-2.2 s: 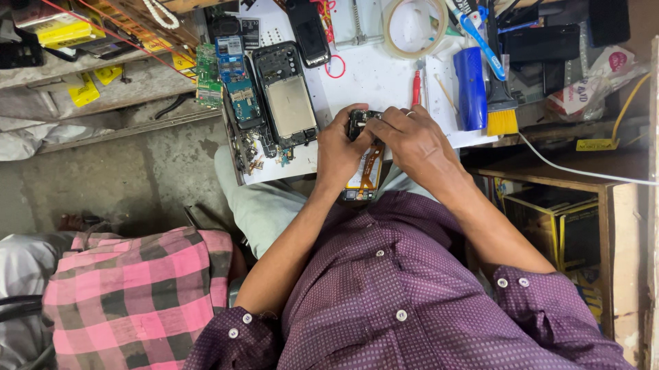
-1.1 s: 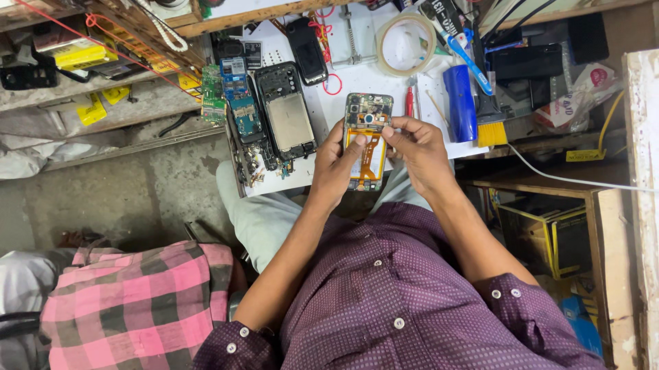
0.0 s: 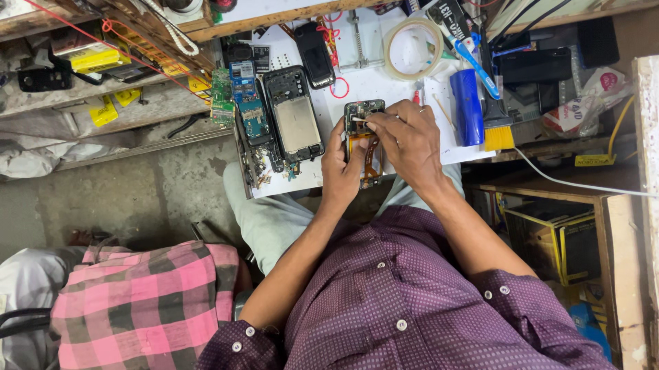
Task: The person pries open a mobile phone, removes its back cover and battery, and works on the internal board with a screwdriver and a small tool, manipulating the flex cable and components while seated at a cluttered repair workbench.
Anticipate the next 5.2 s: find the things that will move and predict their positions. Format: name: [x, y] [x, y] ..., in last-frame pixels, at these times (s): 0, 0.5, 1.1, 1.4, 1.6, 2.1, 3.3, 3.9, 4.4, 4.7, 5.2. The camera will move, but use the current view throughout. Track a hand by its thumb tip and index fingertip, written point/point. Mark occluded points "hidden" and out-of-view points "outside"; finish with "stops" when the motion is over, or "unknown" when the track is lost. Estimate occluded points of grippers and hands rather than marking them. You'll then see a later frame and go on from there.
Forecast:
cotton swab: [361, 120] [361, 117] [362, 119] [394, 113] [373, 121] [365, 126] [363, 127] [366, 127] [395, 117] [406, 118] [399, 123]
right hand: [374, 126]/[371, 116] [374, 123]/[371, 113] [377, 121]/[376, 117] [394, 120]/[392, 113] [387, 128]/[385, 116] [385, 134]/[376, 124] [389, 135]/[375, 124] [389, 136]/[376, 123] [399, 124]/[396, 118] [411, 114]/[412, 110] [398, 122]/[411, 111]

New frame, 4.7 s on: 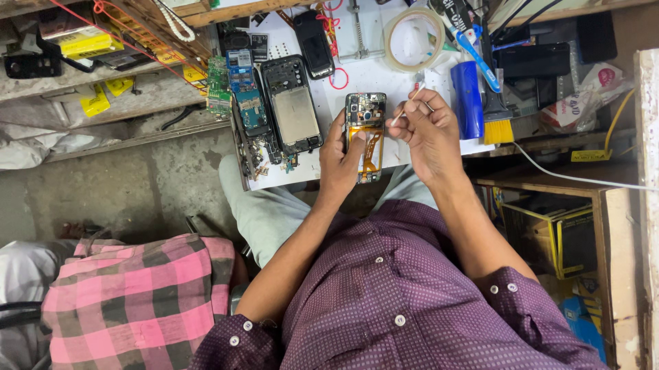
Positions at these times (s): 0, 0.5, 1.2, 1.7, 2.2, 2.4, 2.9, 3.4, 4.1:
cotton swab: [405, 109] [397, 114] [389, 123] [371, 120] [362, 123] stops
right hand: [410, 105]/[411, 101] [397, 114]/[410, 102] [389, 125]/[391, 118] [386, 125]/[381, 114] [387, 130]/[374, 117] [388, 129]/[375, 117] [388, 129]/[375, 118] [388, 130]/[373, 120] [385, 133]/[373, 120]

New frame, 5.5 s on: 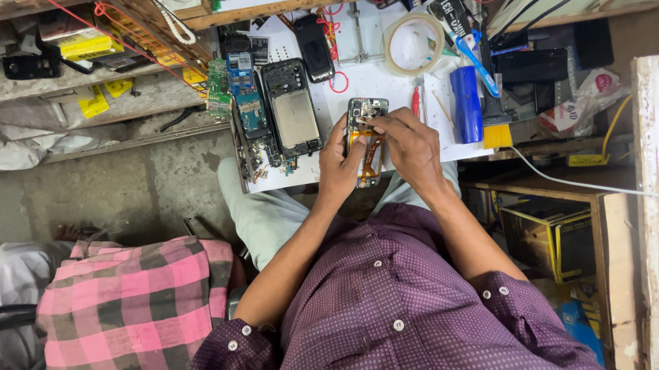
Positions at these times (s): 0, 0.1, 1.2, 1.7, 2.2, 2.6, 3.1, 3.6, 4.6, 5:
opened smartphone with orange flex cable: [367, 143] [367, 143] [366, 143] [367, 143] [367, 143] [367, 143] [367, 144] [367, 144] [352, 138] [360, 132]
cotton swab: [364, 121] [362, 124] [365, 122] [365, 116] [363, 123] [363, 124] [365, 115] [365, 116] [407, 96] [423, 98]
left hand: [362, 138]/[355, 111] [362, 138]/[355, 111] [362, 138]/[355, 112] [363, 139]/[356, 111] [362, 139]/[355, 112] [362, 139]/[355, 112] [362, 140]/[355, 112] [363, 140]/[357, 113] [348, 131]/[339, 105] [355, 126]/[338, 94]
right hand: [387, 131]/[372, 119] [386, 130]/[372, 118] [389, 130]/[373, 117] [392, 129]/[375, 113] [387, 132]/[373, 117] [388, 131]/[376, 118] [386, 124]/[376, 113] [385, 124]/[376, 113] [409, 114]/[406, 103] [425, 113]/[425, 99]

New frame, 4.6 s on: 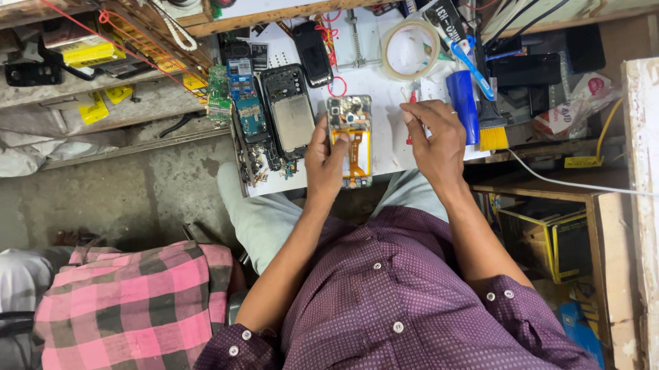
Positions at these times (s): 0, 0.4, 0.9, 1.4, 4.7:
opened smartphone with orange flex cable: [351, 142] [359, 135] [357, 136] [357, 136] [354, 160]
cotton swab: [405, 100] [420, 102] [390, 120] hidden hidden
left hand: [347, 134]/[338, 109] [354, 130]/[336, 99] [350, 134]/[323, 99] [350, 134]/[325, 99] [352, 134]/[351, 122]
right hand: [406, 117]/[403, 107] [423, 116]/[422, 103] [412, 131]/[404, 122] [408, 127]/[401, 118] unknown

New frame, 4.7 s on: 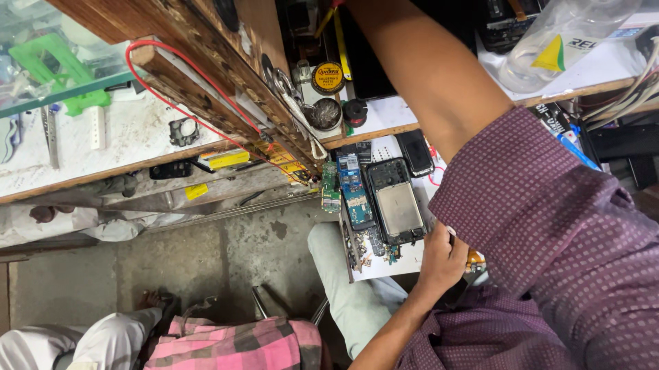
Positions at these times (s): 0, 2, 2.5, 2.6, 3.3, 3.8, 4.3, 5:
opened smartphone with orange flex cable: [472, 252] [472, 229] [471, 230] [471, 230] [469, 231] [471, 231] [471, 231] [476, 235]
cotton swab: hidden hidden [538, 190] [524, 210] [516, 203] [535, 204] [507, 210] [501, 211]
left hand: [469, 227]/[463, 213] [465, 225]/[445, 191] [470, 224]/[452, 193] [471, 225]/[452, 194] [466, 228]/[451, 199] [467, 228]/[454, 200] [467, 226]/[447, 192] [479, 217]/[464, 204]

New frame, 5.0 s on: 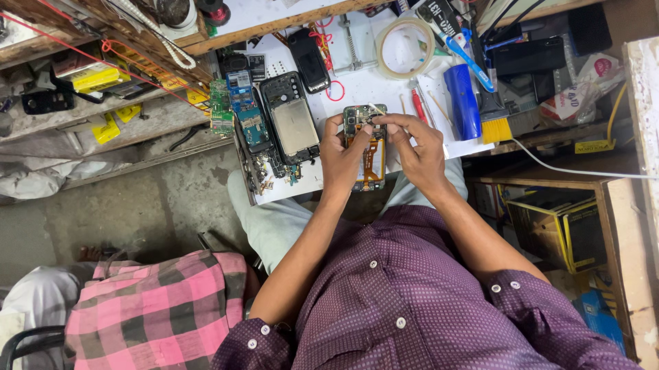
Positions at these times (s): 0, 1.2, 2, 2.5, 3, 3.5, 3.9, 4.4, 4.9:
cotton swab: [378, 116] [374, 119] [402, 126] [392, 126] [388, 128] [388, 127] [389, 127] [389, 126] [385, 119]
left hand: [367, 128]/[357, 117] [365, 128]/[364, 128] [358, 127]/[355, 131] [358, 129]/[354, 132] [360, 130]/[355, 135] [360, 130]/[355, 136] [360, 130]/[355, 136] [362, 131]/[356, 139] [362, 125]/[354, 127]
right hand: [390, 124]/[381, 118] [387, 137]/[379, 125] [402, 120]/[398, 117] [389, 121]/[388, 114] [385, 126]/[384, 119] [385, 123]/[383, 118] [385, 124]/[384, 117] [384, 123]/[390, 114] [384, 116]/[389, 105]

